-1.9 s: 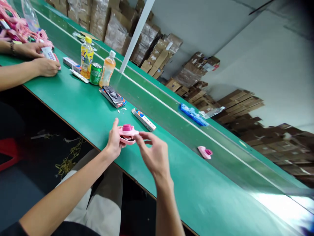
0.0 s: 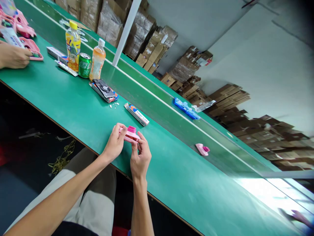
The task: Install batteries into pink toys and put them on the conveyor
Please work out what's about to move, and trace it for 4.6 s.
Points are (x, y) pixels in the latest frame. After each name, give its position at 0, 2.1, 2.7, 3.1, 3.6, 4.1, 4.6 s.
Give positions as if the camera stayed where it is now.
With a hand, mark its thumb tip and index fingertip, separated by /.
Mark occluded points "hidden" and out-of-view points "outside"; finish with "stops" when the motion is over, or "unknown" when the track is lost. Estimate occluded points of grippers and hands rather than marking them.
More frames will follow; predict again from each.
pink toy camera: (131, 136) (270, 115) stops
left hand: (126, 126)/(126, 131) (137, 140)/(134, 144) (139, 138)/(135, 143) stops
right hand: (133, 141)/(133, 140) (161, 126)/(162, 123) (146, 123)/(147, 117) (147, 123)/(146, 117) (147, 124)/(146, 118) stops

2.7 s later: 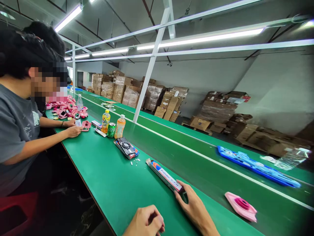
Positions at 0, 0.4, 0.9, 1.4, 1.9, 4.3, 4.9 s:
pink toy camera: (86, 125) (86, 125) (86, 125) (86, 125) (86, 125) (86, 125) (119, 177)
right hand: (175, 190)/(174, 180) (176, 191)/(173, 181) (177, 192)/(173, 181) (181, 193)/(176, 181) (182, 194)/(177, 180) unknown

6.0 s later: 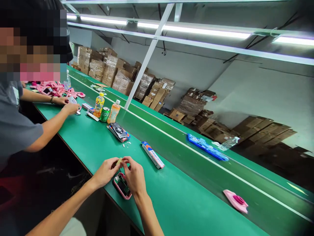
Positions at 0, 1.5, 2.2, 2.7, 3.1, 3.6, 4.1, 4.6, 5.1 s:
pink toy camera: (123, 186) (130, 176) (125, 175) (126, 174) (128, 174) (130, 177) (132, 163) (137, 171) (137, 168)
small silver battery: (119, 163) (127, 191) (124, 187) (123, 191) (128, 191) (123, 187) (115, 159) hidden hidden
left hand: (124, 163)/(123, 167) (131, 192)/(135, 187) (122, 175)/(123, 179) (121, 174)/(123, 178) (121, 186)/(125, 179) (122, 188)/(125, 183) (118, 160)/(120, 153) (119, 154)/(128, 148) (123, 154)/(131, 150)

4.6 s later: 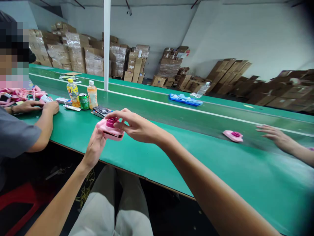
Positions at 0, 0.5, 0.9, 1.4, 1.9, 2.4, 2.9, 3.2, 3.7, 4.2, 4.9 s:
pink toy camera: (111, 129) (108, 127) hidden (113, 121) (119, 120) (167, 114) (181, 111) (191, 110) stops
long blue and white glue box: (139, 120) (139, 120) (139, 120) (139, 120) (139, 120) (139, 120) (139, 120) (139, 120) (143, 120) stops
left hand: (100, 126)/(109, 119) (104, 125)/(113, 121) (108, 129)/(111, 125) (114, 130)/(113, 126) (115, 133)/(116, 134) (105, 139)/(100, 132) (105, 143)/(100, 136) (107, 141)/(103, 132) (106, 142)/(102, 133) (106, 143)/(102, 134) (107, 140)/(103, 132)
right hand: (115, 122)/(106, 119) (118, 120)/(120, 127) (121, 133)/(117, 134) (125, 140)/(120, 138) (123, 142)/(126, 140) (169, 119)/(175, 120) (168, 122)/(180, 118) (152, 126)/(154, 117) (152, 129)/(151, 124) (151, 130)/(149, 123) (150, 127)/(149, 123)

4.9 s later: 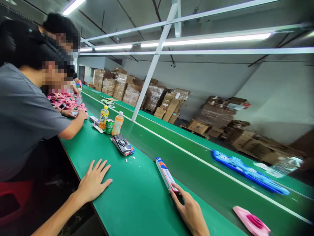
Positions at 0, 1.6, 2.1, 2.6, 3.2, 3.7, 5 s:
pink toy camera: hidden hidden (96, 135) (102, 147) (129, 225) stops
small silver battery: hidden hidden hidden hidden (120, 203) (125, 198) hidden
left hand: (111, 179)/(111, 165) (114, 178)/(112, 164) (97, 148)/(96, 134) (102, 153)/(103, 140) (117, 201)/(122, 191) (121, 199)/(125, 195) (123, 193)/(130, 202)

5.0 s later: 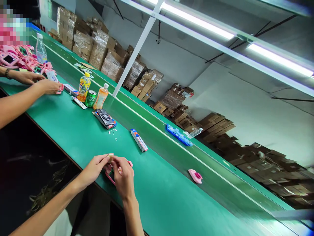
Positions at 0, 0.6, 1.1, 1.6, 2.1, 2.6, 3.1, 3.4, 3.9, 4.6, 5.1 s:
pink toy camera: (112, 173) (112, 173) (112, 173) (112, 173) (115, 177) (116, 177) (117, 177) (116, 176) (117, 162) (126, 159) (126, 152)
small silver battery: hidden (108, 163) (111, 158) (119, 175) (116, 174) (113, 177) (114, 176) (115, 179) (120, 166) (132, 167) hidden
left hand: (114, 157)/(117, 161) (116, 163)/(111, 170) (116, 162)/(113, 163) (120, 178)/(121, 174) (115, 179)/(122, 160) (112, 169)/(113, 174) (109, 183)/(114, 179) (107, 184)/(112, 182) (115, 166)/(115, 153) (134, 154)/(126, 146) (129, 146)/(131, 145)
right hand: (113, 160)/(109, 157) (115, 161)/(110, 162) (129, 206)/(120, 203) outside/(158, 222) (123, 182)/(116, 173) (120, 188)/(112, 175) (117, 193)/(113, 183) (127, 161)/(131, 174) (127, 154)/(130, 161) (135, 151)/(133, 156) (139, 151)/(130, 146)

